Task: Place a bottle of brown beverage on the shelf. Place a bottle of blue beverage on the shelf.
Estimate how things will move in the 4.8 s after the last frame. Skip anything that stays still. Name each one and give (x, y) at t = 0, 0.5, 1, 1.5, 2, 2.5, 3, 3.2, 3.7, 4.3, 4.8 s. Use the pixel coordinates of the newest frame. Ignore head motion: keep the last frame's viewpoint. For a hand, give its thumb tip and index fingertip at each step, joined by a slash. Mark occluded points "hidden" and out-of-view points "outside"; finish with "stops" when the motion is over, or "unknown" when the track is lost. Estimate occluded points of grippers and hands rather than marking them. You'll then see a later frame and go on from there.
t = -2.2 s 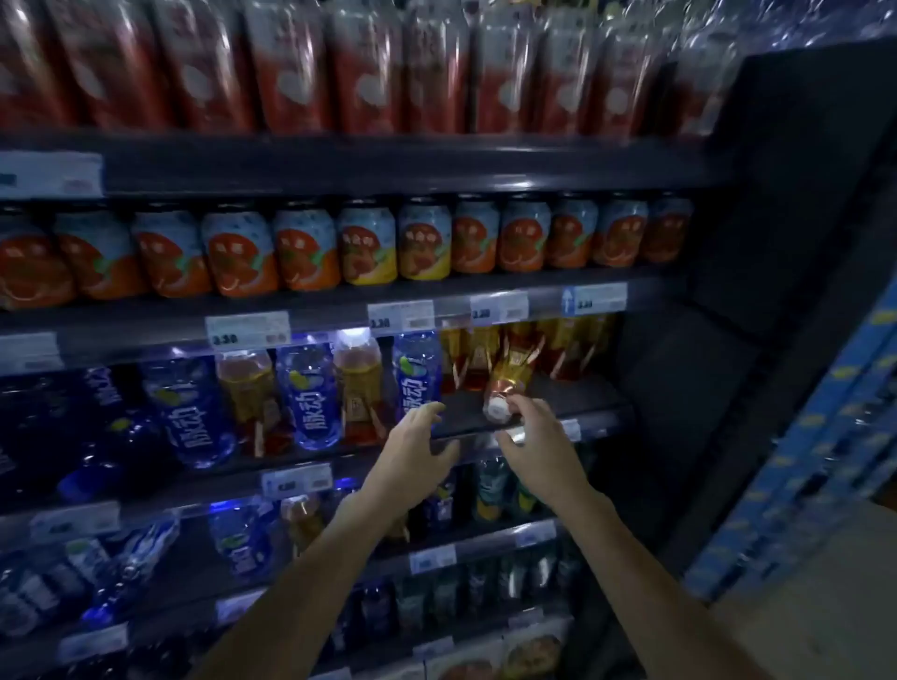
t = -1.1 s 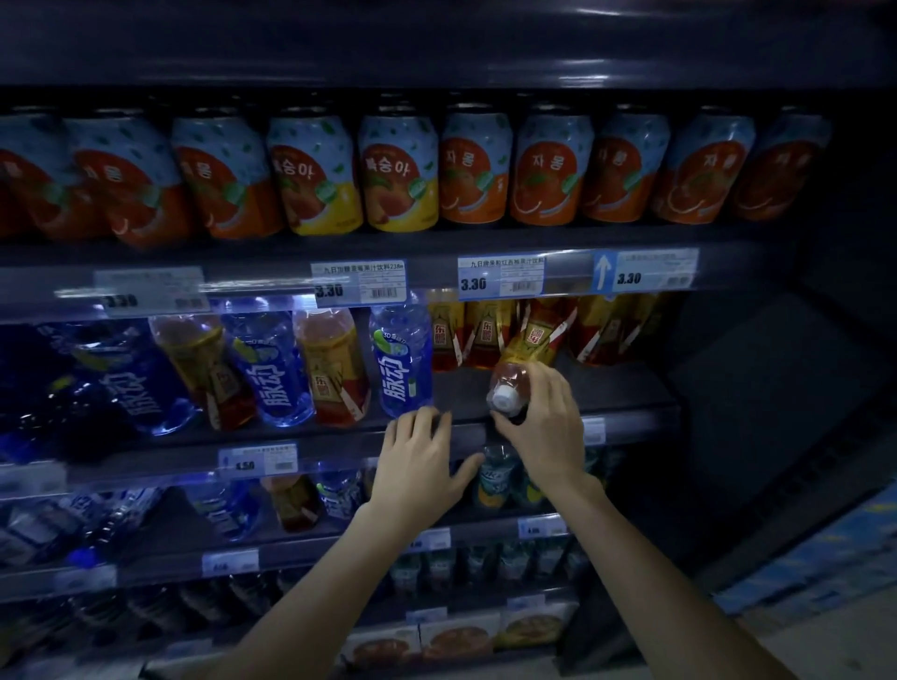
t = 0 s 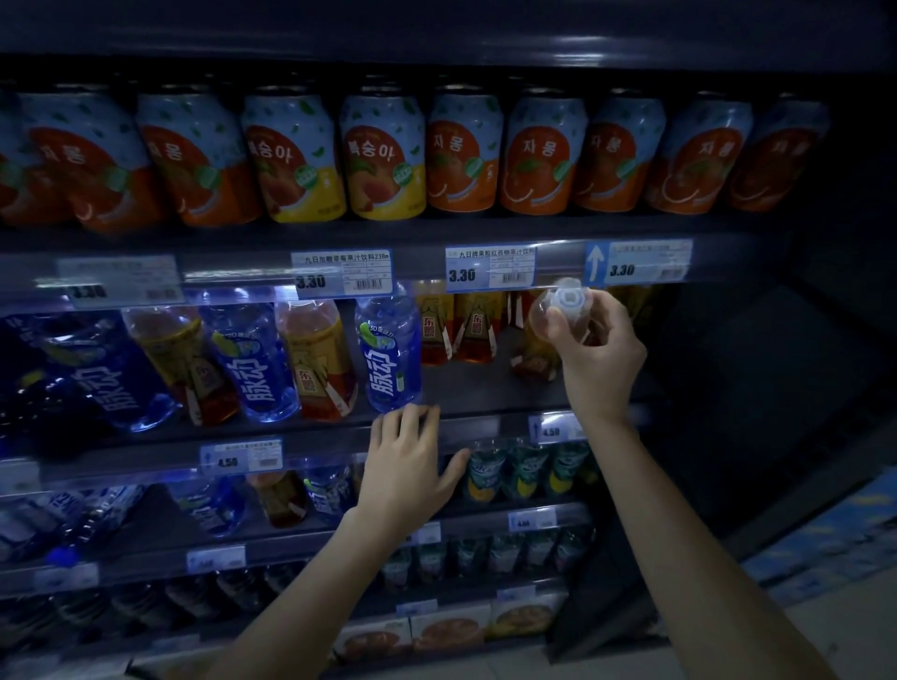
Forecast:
brown beverage bottle with white cap: (552, 329) (548, 327) (547, 327) (547, 321) (538, 322) (535, 318) (534, 317) (534, 317) (534, 317) hidden hidden
left hand: (463, 446)/(428, 414) (460, 450)/(429, 412) (460, 449)/(429, 412) (459, 450)/(428, 412) (457, 449)/(428, 412) (461, 446)/(429, 411) (424, 449)/(396, 400) (337, 460)/(311, 412) (21, 493)/(9, 446) outside outside
right hand: (554, 306)/(576, 294) (542, 312)/(577, 290) (530, 343)/(574, 320) (521, 342)/(573, 322) (526, 334)/(564, 325) (522, 337)/(562, 323) (478, 362)/(518, 340) (405, 383)/(446, 358) (95, 455)/(148, 418) (109, 477)/(146, 437) (114, 473)/(146, 433)

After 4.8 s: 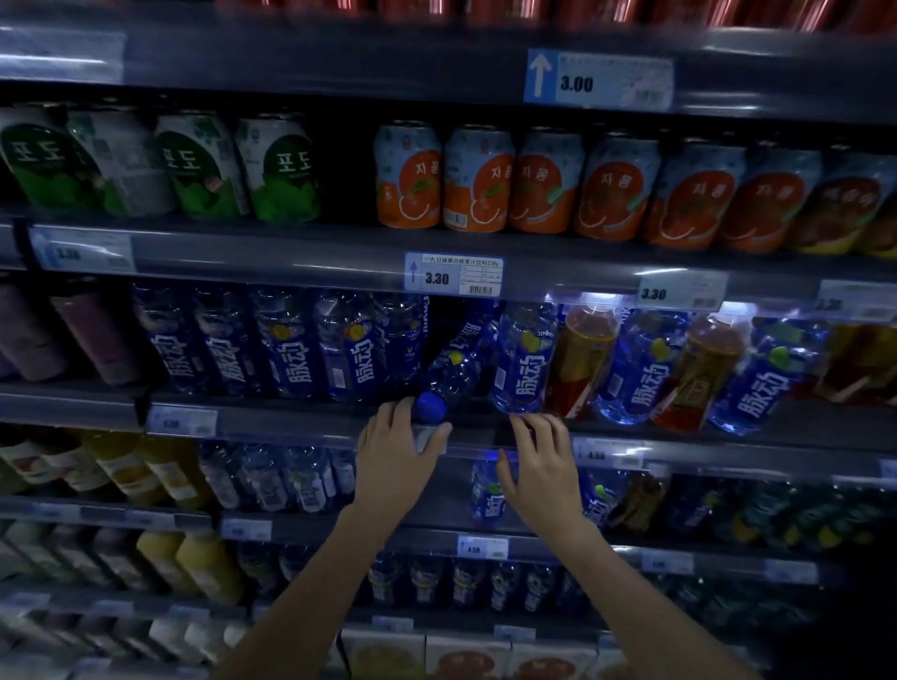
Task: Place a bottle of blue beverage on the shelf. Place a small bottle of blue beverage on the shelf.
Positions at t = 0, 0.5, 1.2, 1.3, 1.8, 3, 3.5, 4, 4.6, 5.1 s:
blue Mizone bottle: (457, 369) (458, 370) (440, 365) (433, 367) (436, 354) (449, 337) (455, 343) (468, 347) (474, 355) (474, 355)
left hand: (443, 426)/(415, 400) (445, 417)/(424, 393) (419, 367)/(385, 339) (421, 357)/(385, 330) (443, 335)/(413, 312) (470, 365)/(423, 314) (472, 384)/(428, 366) (487, 390)/(440, 372) (435, 419)/(402, 385) (381, 527)/(355, 502)
right hand: (504, 447)/(518, 417) (505, 451)/(518, 419) (505, 453)/(518, 420) (505, 455)/(518, 420) (505, 456)/(518, 419) (504, 460)/(519, 421) (501, 464)/(518, 419) (502, 462)/(518, 419) (502, 460)/(518, 422) (438, 505)/(458, 465)

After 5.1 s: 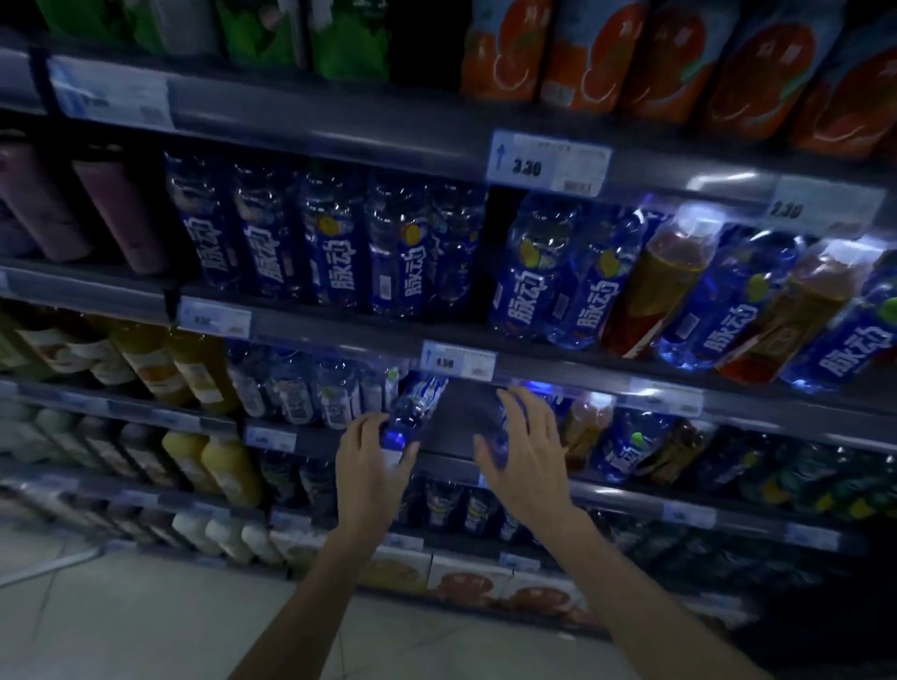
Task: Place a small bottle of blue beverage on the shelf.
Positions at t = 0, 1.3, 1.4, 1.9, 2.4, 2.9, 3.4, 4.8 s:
small blue Mizone bottle: (415, 407) (419, 405) (417, 405) (400, 413) (420, 381) (420, 385) (422, 390) (473, 406)
left hand: (415, 446)/(389, 419) (419, 447)/(400, 439) (414, 445)/(396, 438) (415, 414)/(392, 392) (437, 386)/(409, 364) (437, 397)/(406, 372) (427, 416)/(406, 393) (475, 437)/(450, 421)
right hand: (479, 430)/(502, 393) (444, 474)/(463, 455) (444, 474)/(463, 455) (444, 476)/(463, 456) (445, 474)/(463, 454) (444, 475)/(462, 454) (445, 476)/(461, 455) (468, 480)/(486, 451)

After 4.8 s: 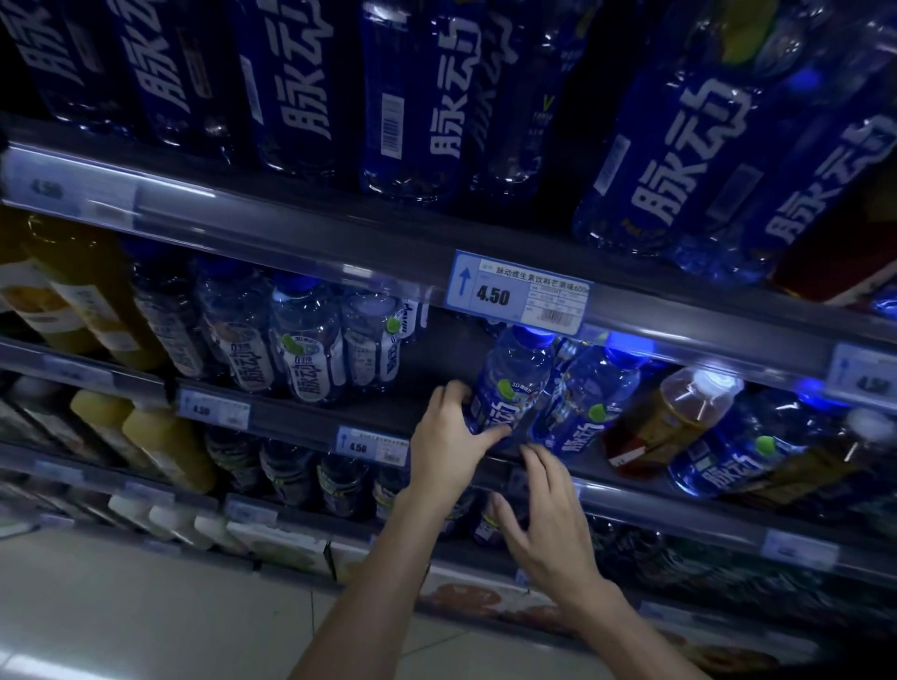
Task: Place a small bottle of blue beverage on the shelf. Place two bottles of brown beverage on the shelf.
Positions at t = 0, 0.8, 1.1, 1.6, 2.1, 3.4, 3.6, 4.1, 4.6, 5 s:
brown beverage bottle with white cap: (670, 421) (670, 421) (670, 421) (666, 429) (658, 429) outside outside outside outside outside
brown beverage bottle with white cap: (820, 463) (820, 463) (820, 463) (795, 463) (806, 464) outside outside outside outside outside
left hand: (510, 427)/(473, 402) (654, 491)/(608, 440) (719, 471)/(652, 416) (697, 441)/(639, 402) (688, 442)/(634, 423) outside outside outside outside outside
right hand: (497, 489)/(521, 447) (685, 504)/(716, 460) (762, 516)/(800, 485) (754, 476)/(810, 466) (757, 476)/(805, 470) outside outside outside outside outside

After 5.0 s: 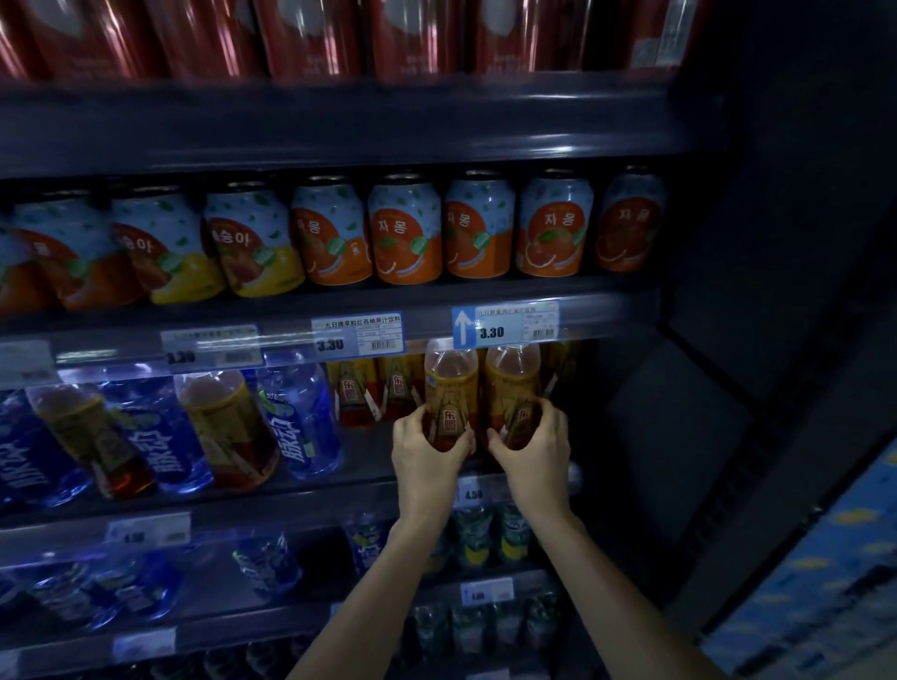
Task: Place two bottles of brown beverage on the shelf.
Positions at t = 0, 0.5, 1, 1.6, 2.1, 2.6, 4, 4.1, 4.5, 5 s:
brown beverage bottle with white cap: (451, 395) (502, 395) (508, 396) (517, 395) stops
brown beverage bottle with white cap: (513, 393) (560, 388) stops
brown beverage bottle with white cap: (91, 437) (91, 437) (91, 437) (91, 437) (91, 437) (97, 425) (97, 432) (98, 431) (61, 444) (128, 473)
brown beverage bottle with white cap: (226, 426) (226, 426) (226, 426) (226, 426) (226, 426) (231, 416) (249, 417) (248, 416) (224, 430) (274, 441)
left hand: (470, 426)/(427, 403) (522, 428)/(481, 410) (520, 441)/(482, 411) (275, 460)/(231, 435) (91, 473)/(44, 446) (118, 446)/(75, 421) (135, 464)/(72, 451) (134, 463)/(75, 451) (108, 467)/(50, 455) (174, 520)/(108, 491)
right hand: (487, 430)/(533, 398) (528, 426)/(576, 406) (535, 432)/(592, 411) (326, 460)/(368, 430) (181, 460)/(238, 433) (198, 445)/(259, 420) (207, 455)/(274, 429) (205, 454)/(272, 428) (190, 472)/(235, 433) (229, 494)/(282, 457)

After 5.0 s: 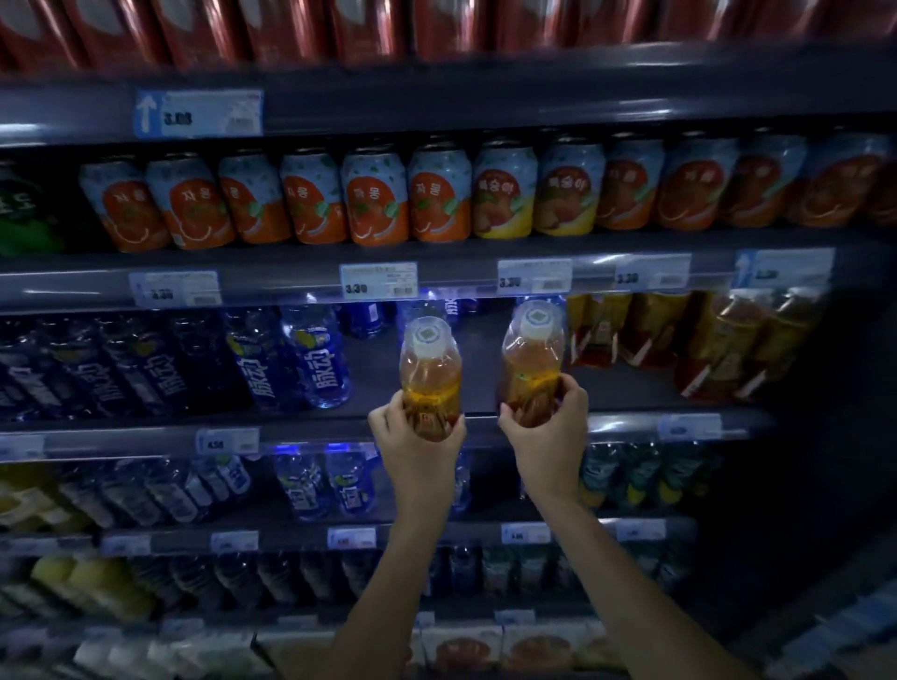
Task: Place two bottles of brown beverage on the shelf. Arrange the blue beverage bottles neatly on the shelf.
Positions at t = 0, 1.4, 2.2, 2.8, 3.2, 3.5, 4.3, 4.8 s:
brown beverage bottle with white cap: (430, 379) (597, 343) (611, 342) stops
brown beverage bottle with white cap: (533, 365) (654, 341) (664, 340) stops
blue Mizone bottle: (317, 356) (317, 356) (317, 356) (317, 356) (317, 356) (317, 356) (320, 354) (340, 351)
left hand: (464, 418)/(412, 392) (624, 363)/(570, 345) (638, 370)/(586, 352) (602, 384)/(555, 363) (430, 391)/(402, 371) (341, 387)/(309, 368) (347, 377)/(300, 370) (350, 365)/(322, 362)
right hand: (502, 403)/(547, 376) (631, 367)/(678, 348) (640, 371)/(681, 362) (620, 378)/(663, 368) (477, 392)/(505, 379) (402, 380)/(438, 368) (406, 365)/(448, 350) (407, 367)/(446, 352)

